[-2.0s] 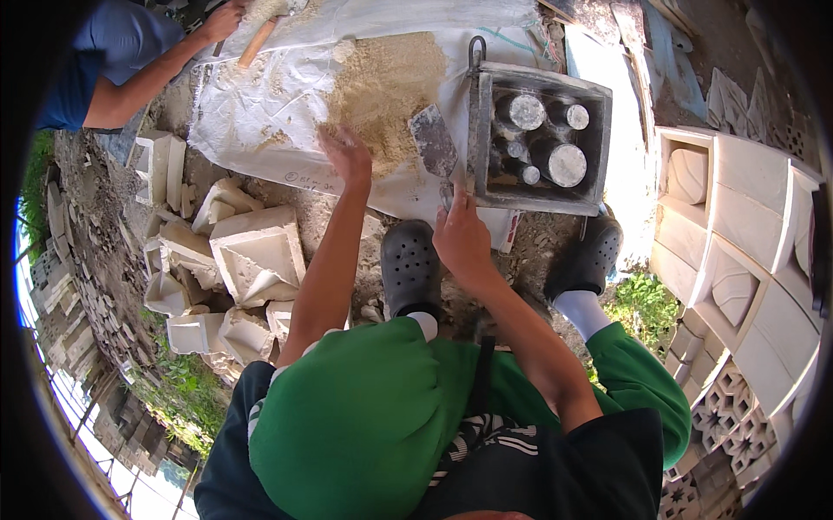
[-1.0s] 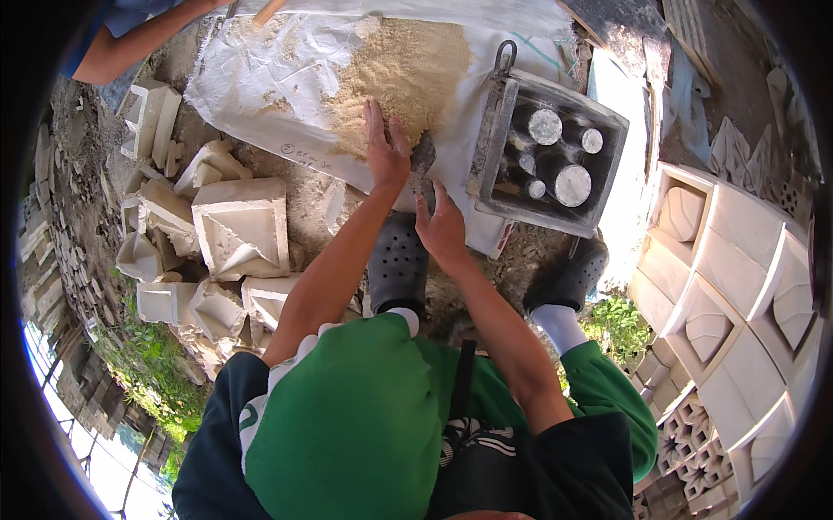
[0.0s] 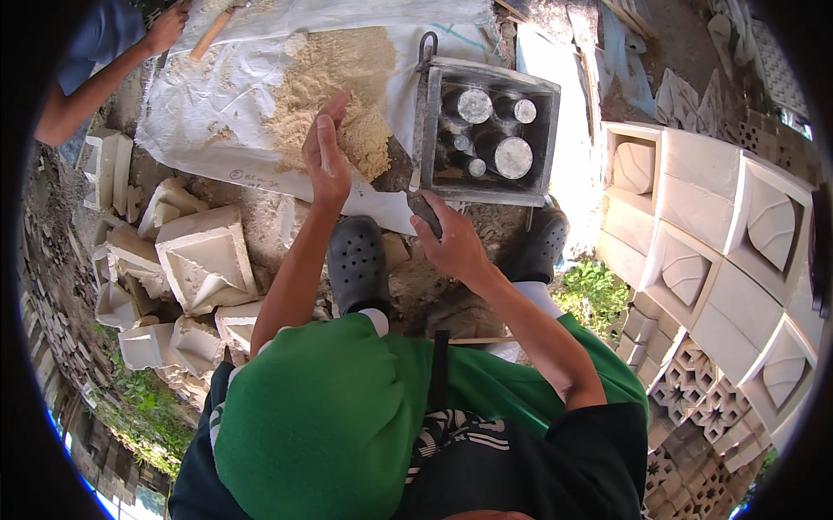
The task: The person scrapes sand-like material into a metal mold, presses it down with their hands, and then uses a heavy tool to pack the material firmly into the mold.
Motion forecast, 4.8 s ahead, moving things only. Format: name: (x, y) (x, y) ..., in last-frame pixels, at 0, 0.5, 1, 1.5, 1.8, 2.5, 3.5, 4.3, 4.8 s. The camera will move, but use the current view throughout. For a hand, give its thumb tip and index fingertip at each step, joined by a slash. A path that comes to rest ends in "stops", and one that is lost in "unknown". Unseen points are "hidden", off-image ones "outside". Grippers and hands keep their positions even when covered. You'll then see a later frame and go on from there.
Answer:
metal trowel with gray handle: (391, 175) (448, 180) (502, 169) (508, 159) (509, 154) (515, 122) (545, 130) (578, 190) (590, 216)
left hand: (322, 118)/(339, 95) (420, 123)/(428, 107) (429, 117)/(440, 87) (459, 136)/(451, 85) (462, 135)/(448, 79) (491, 137)/(452, 71) (469, 175)/(447, 114) (446, 163)/(425, 113) (429, 323)/(423, 321)
right hand: (417, 221)/(423, 195) (469, 230)/(475, 200) (531, 218)/(533, 190) (544, 195)/(543, 168) (545, 188)/(544, 162) (553, 150)/(551, 129) (590, 172)/(589, 148) (623, 234)/(620, 199) (636, 257)/(631, 219)

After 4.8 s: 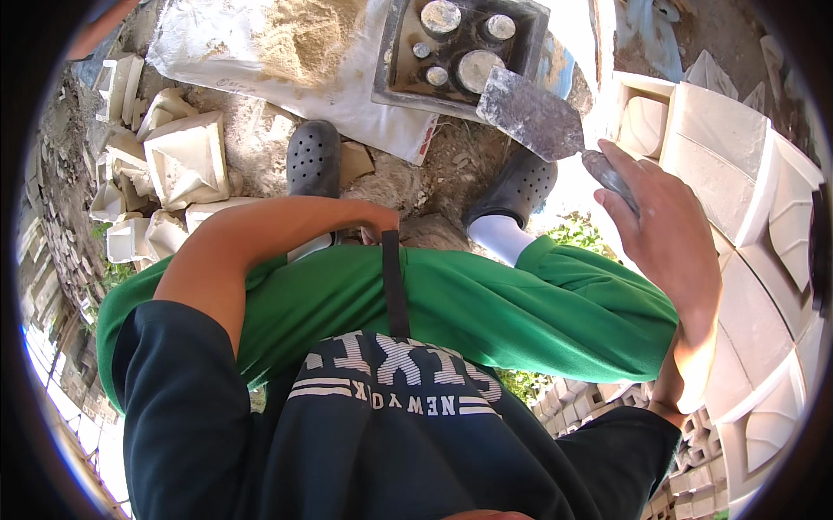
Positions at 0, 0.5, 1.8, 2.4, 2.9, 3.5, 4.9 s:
metal trowel with gray handle: (553, 131) (574, 103) (524, 71) (359, 108) (339, 74) (342, 70) (468, 73)
low wooden stool: hidden hidden (416, 235) (393, 244) stops
left hand: (393, 249)/(389, 247) (391, 263)/(388, 269) (380, 229)/(372, 215) (305, 8)/outside (314, 42)/(309, 26) (281, 7)/(289, 6) (363, 42)/(386, 38)
right hand: (611, 196)/(611, 149) (632, 168)/(627, 123) (584, 123)/(577, 81) (380, 144)/(393, 119) (341, 106)/(359, 90) (355, 105)/(370, 82) (512, 118)/(512, 81)

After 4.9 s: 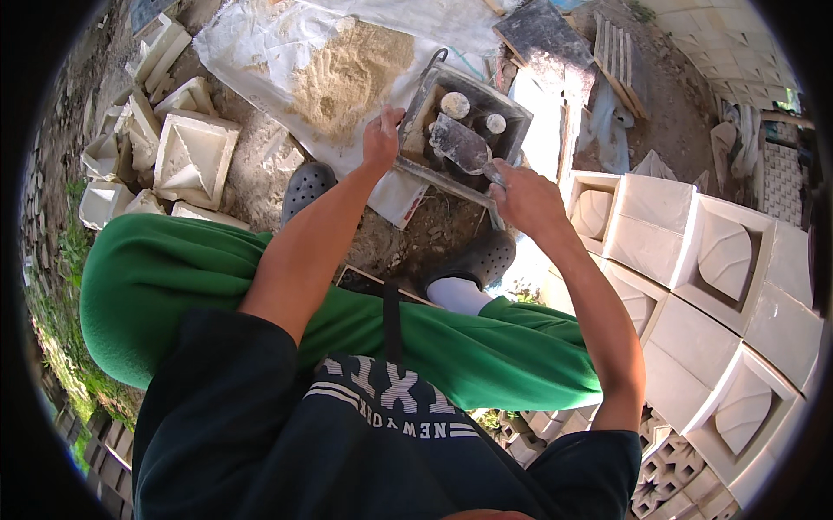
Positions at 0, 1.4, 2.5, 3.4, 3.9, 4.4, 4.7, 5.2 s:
metal trowel with gray handle: (470, 152) (356, 132) (488, 137) (526, 156) (549, 164) (552, 167) (547, 170) (537, 173)
left hand: (386, 109)/(402, 112) (353, 106)/(351, 98) (470, 60)/(475, 71) (454, 81)/(445, 63) (473, 141)/(479, 107) (452, 135)/(459, 100) (451, 159)/(468, 125) (460, 135)/(455, 97)
right hand: (497, 191)/(500, 165) (350, 157)/(364, 148) (508, 165)/(513, 158) (548, 194)/(549, 187) (572, 209)/(579, 197) (574, 213)/(581, 198) (571, 216)/(577, 201) (559, 218)/(569, 203)

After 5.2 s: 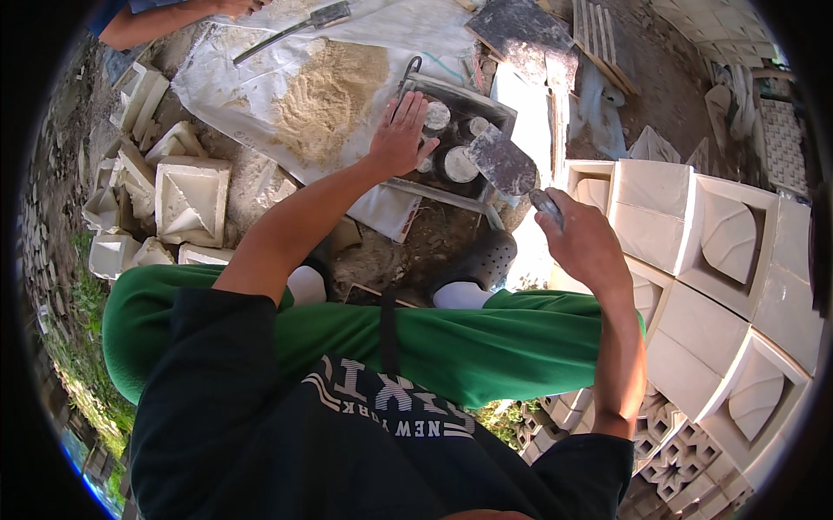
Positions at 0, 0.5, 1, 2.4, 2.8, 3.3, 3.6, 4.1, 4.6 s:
metal trowel with gray handle: (514, 174) (489, 168) (502, 189) (385, 164) (367, 135) (355, 130) (395, 151) (420, 159) (419, 168)
left hand: (436, 141)/(424, 103) (454, 155)/(447, 115) (454, 173)/(455, 141) (368, 147)/(365, 151) (366, 142)/(364, 146) (350, 141)/(348, 142) (344, 116)/(339, 112) (411, 132)/(403, 98) (415, 181)/(407, 144)
right hand: (542, 219)/(552, 199) (541, 222)/(552, 200) (540, 231)/(550, 213) (437, 178)/(439, 176) (449, 131)/(458, 135) (482, 132)/(505, 132) (499, 167)/(518, 159) (505, 170)/(521, 163) (491, 159)/(505, 143)

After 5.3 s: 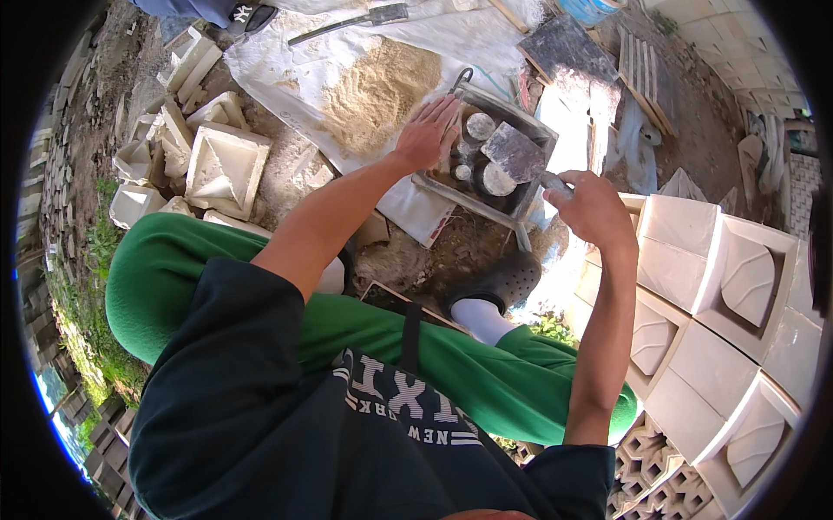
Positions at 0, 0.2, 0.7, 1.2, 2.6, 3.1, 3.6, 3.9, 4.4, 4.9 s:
metal trowel with gray handle: (526, 164) (517, 169) (433, 231) (438, 227) (417, 213) stops
heavy metal tamping tool: hidden hidden hidden hidden (617, 170) (603, 257) (591, 233) (586, 242) (529, 182) (507, 169)
left hand: (459, 132)/(458, 104) (403, 115)/(395, 98) (383, 124)/(372, 109) (384, 134)/(373, 118) (411, 100)/(397, 79) (597, 249)/(606, 227) (567, 236)/(566, 220) (547, 249)/(551, 205) (436, 131)/(437, 139) (431, 129)/(431, 148)
right hand: (551, 194)/(564, 183) (548, 205)/(558, 191) (453, 264)/(463, 253) (453, 264)/(452, 254) (614, 179)/(616, 186) (616, 325)/(626, 251) (697, 316)/(672, 225) (640, 229)/(621, 260) (542, 157)/(540, 188) (499, 140)/(506, 166)

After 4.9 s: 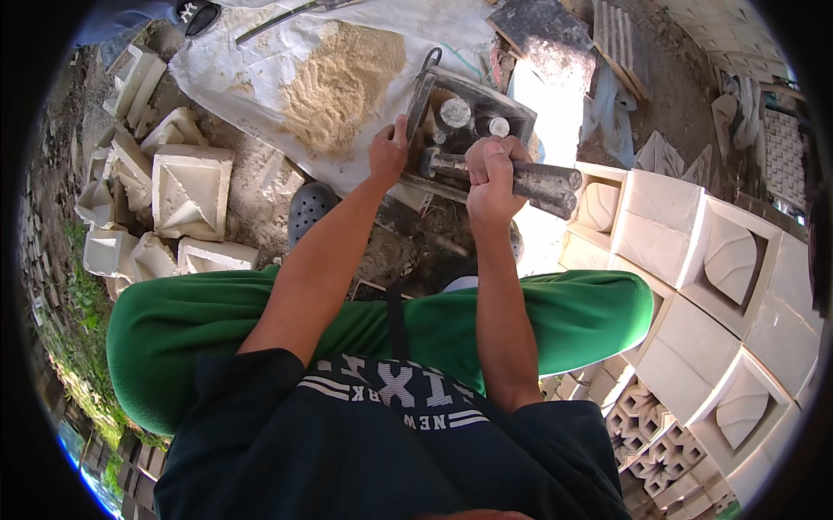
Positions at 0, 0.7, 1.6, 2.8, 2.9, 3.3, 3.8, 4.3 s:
heavy metal tamping tool: (498, 175) (498, 190) (481, 172) (499, 185) (503, 186) (488, 175) (490, 168) (504, 175)
right hand: (489, 145)/(497, 172) (488, 162)/(496, 189) (468, 145)/(478, 171) (489, 154)/(497, 180) (497, 155)/(503, 183) (482, 144)/(490, 168) (478, 139)/(485, 164) (491, 143)/(498, 164)

